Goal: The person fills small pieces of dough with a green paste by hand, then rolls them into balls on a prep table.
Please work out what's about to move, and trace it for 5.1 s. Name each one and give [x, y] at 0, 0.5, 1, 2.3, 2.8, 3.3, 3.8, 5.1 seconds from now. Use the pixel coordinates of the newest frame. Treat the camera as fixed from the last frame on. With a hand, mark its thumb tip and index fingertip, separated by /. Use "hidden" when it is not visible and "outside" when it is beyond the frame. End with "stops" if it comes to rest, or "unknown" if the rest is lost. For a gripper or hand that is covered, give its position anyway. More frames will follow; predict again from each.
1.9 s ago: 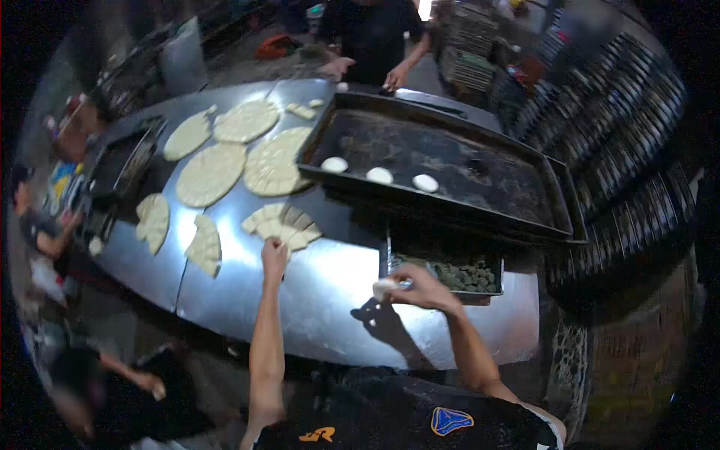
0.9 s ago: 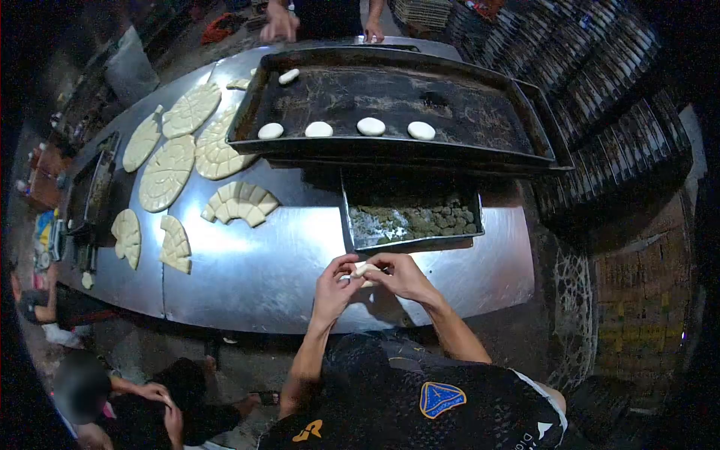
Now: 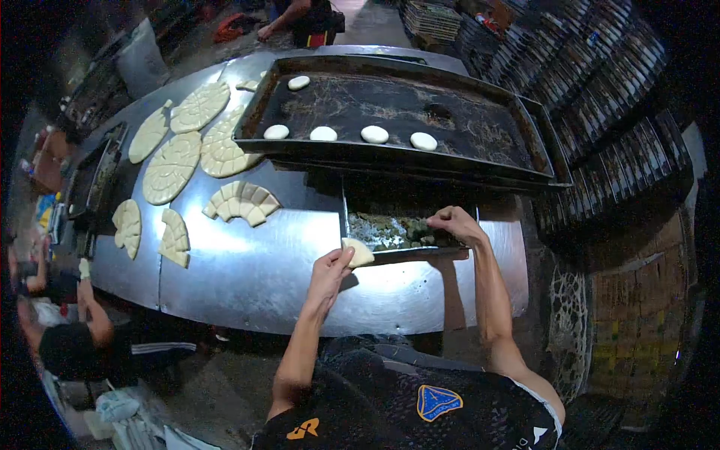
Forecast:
pale dough piece: [358, 253] [374, 239] [373, 235] [303, 279] [319, 274] [483, 139] [471, 152] [471, 152]
pale dough piece: hidden hidden hidden [238, 229] [252, 221] [260, 233] [336, 260] [374, 237]
green paste ball: [432, 223] [382, 235] hidden hidden hidden hidden hidden hidden
left hand: [350, 249]/[356, 251] [377, 237]/[381, 238] [368, 243]/[366, 227] [237, 303]/[237, 293] [261, 225]/[253, 231] [260, 230]/[251, 231] [328, 261]/[328, 250] [364, 232]/[373, 230]
right hand: [428, 225]/[433, 229] [389, 247]/[388, 227] [375, 240]/[369, 223] [288, 246]/[296, 234] [313, 283]/[319, 271] [485, 138]/[488, 131] [385, 230]/[382, 220] [384, 251]/[383, 227]

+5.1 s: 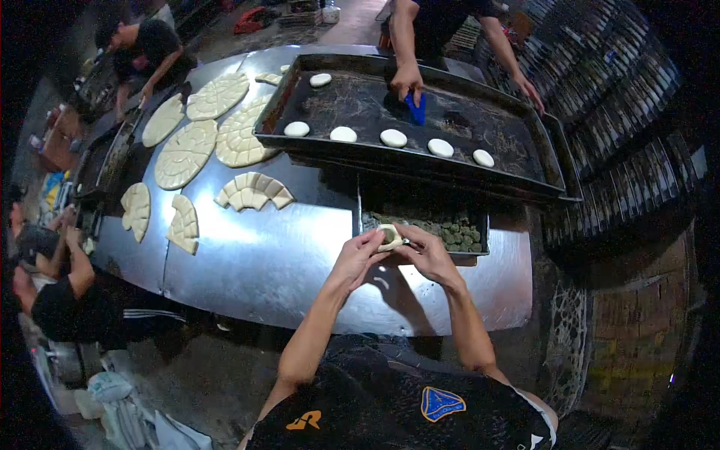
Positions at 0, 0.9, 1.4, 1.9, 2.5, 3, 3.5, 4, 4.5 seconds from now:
pale dough bun: [440, 147] [440, 147] [440, 147] [440, 147] [440, 147] [440, 147] [440, 147] [455, 164] [461, 161]
pale dough piece: [483, 159] [483, 159] [483, 159] [483, 159] [483, 159] [483, 159] [493, 167] [500, 166] [500, 166]
pale dough piece: [388, 237] [330, 243] [307, 248] [310, 275] [314, 264] [527, 177] [536, 172] stops
pale dough piece: hidden hidden hidden [268, 203] [269, 220] [280, 224] [264, 267] [270, 257] [278, 271]
pale dough bun: [393, 138] [393, 138] [393, 138] [393, 138] [393, 138] [393, 138] [393, 138] [393, 138] [407, 160]
left hand: [379, 231]/[387, 230] [321, 242]/[334, 232] [291, 241]/[301, 232] [237, 284]/[240, 271] [280, 216]/[273, 221] [284, 222]/[271, 218] [259, 272]/[250, 265] [263, 261]/[254, 251] [270, 273]/[265, 261]
right hand: [397, 252]/[397, 228] [337, 245]/[333, 233] [316, 254]/[310, 242] [310, 264]/[313, 253] [311, 272]/[315, 259] [528, 182]/[532, 174] [504, 155]/[508, 151] [450, 160]/[457, 145] [399, 171]/[398, 149]

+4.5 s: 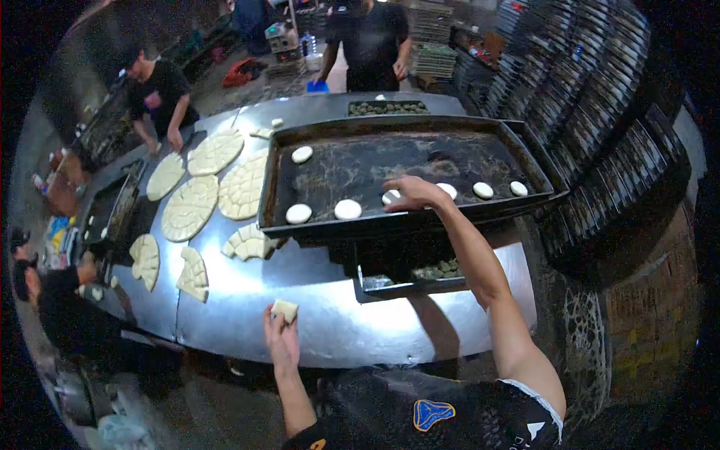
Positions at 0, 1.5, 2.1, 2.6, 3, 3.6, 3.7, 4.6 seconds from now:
pale dough piece: [285, 310] [378, 291] [359, 291] [340, 299] [319, 305] [321, 321] [317, 322] [294, 258]
green paste ball: hidden [423, 263] [382, 281] [340, 298] hidden hidden hidden hidden
left hand: [278, 313]/[273, 304] [369, 287]/[378, 288] [359, 287]/[363, 281] [341, 301]/[346, 287] [313, 304]/[316, 296] [280, 312]/[273, 305] [260, 326]/[259, 319] [231, 244]/[224, 243]
right hand: [387, 210]/[384, 190] [431, 266]/[428, 260] [373, 294]/[366, 278] [350, 309]/[343, 295] [325, 304]/[325, 295] [326, 321]/[324, 315] [319, 317]/[320, 308] [296, 261]/[294, 244]

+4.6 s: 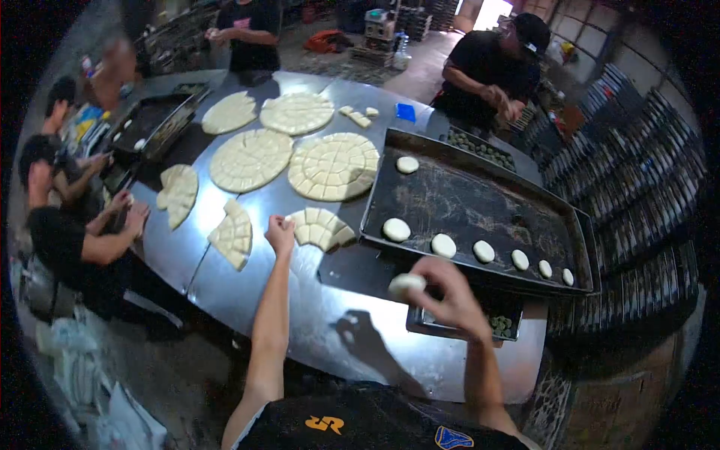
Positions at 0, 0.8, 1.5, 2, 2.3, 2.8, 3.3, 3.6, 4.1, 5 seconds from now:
pale dough piece: [406, 286] [404, 194] stops
pale dough piece: [288, 223] [392, 321] [416, 335] [453, 316] [452, 308] [453, 314] [416, 323] [396, 330] [370, 334] [398, 331]
green paste ball: hidden hidden [492, 326] [462, 317] [456, 308] [439, 315] [418, 322] hidden hidden hidden
left hand: [292, 221]/[283, 216] [385, 327]/[385, 314] [419, 335]/[417, 331] [455, 313]/[456, 316] [456, 305]/[455, 305] [452, 316]/[453, 303] [407, 321]/[416, 311] [388, 324]/[390, 320] [340, 331]/[333, 315] [306, 234]/[295, 236]
right hand: [412, 292]/[415, 273] [392, 332]/[395, 318] [490, 329]/[497, 324] [464, 322]/[468, 314] [476, 317]/[479, 307] [461, 319]/[461, 308] [427, 326]/[425, 316] [405, 332]/[403, 319] [376, 338]/[375, 331] [404, 336]/[401, 324]

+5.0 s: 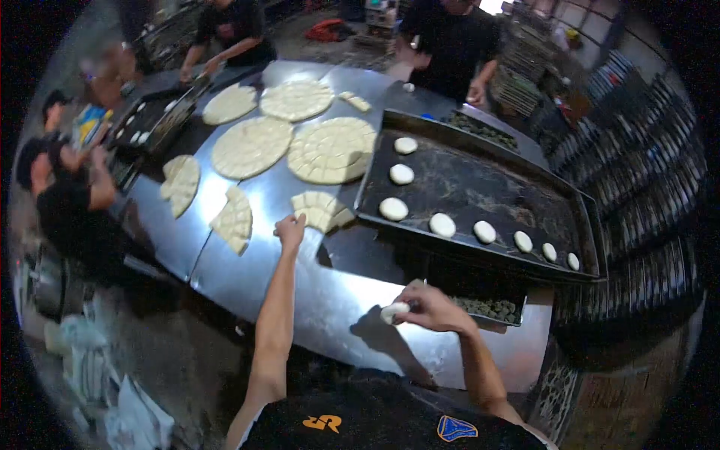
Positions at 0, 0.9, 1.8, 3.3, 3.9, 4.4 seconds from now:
pale dough piece: [395, 313] [446, 186] stops
pale dough piece: [298, 216] [405, 305] [435, 315] [434, 312] [396, 308] [372, 319]
green paste ball: hidden hidden [510, 309] [435, 311] hidden hidden
left hand: [306, 217]/[296, 220] [396, 311]/[394, 296] [432, 313]/[430, 310] [431, 309]/[435, 302] [387, 299]/[393, 292] [298, 322]/[296, 312]
right hand: [401, 317]/[397, 305] [404, 313]/[406, 302] [508, 313]/[510, 315] [444, 315]/[442, 303] [398, 313]/[404, 304] [370, 296]/[373, 287]

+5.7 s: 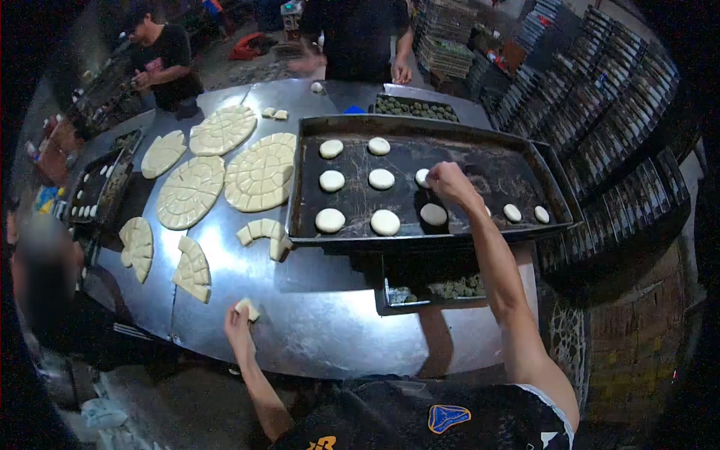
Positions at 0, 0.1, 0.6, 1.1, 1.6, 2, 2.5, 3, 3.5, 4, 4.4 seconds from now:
pale dough piece: [246, 309] [254, 321] [392, 325] [384, 324] [417, 307] [415, 299] [418, 309] [388, 310] [358, 321] [331, 336] [340, 337]
green paste ball: hidden hidden hidden [472, 284] [429, 304] [417, 299] [418, 309] hidden hidden hidden hidden
left hand: [245, 307]/[238, 301] [252, 318]/[248, 312] [393, 329]/[388, 318] [386, 325]/[385, 319] [413, 303]/[416, 301] [413, 299]/[414, 296] [410, 315]/[413, 297] [383, 315]/[385, 299] [347, 325]/[351, 315] [319, 334]/[320, 326] [256, 375]/[258, 364]
right hand: [427, 181]/[431, 178] [426, 182]/[425, 179] [402, 329]/[399, 320] [471, 283]/[480, 278] [437, 306]/[439, 298] [419, 317]/[421, 292] [426, 306]/[422, 295] [398, 316]/[394, 305] [367, 329]/[365, 320] [337, 341]/[334, 335] [323, 299]/[326, 289]

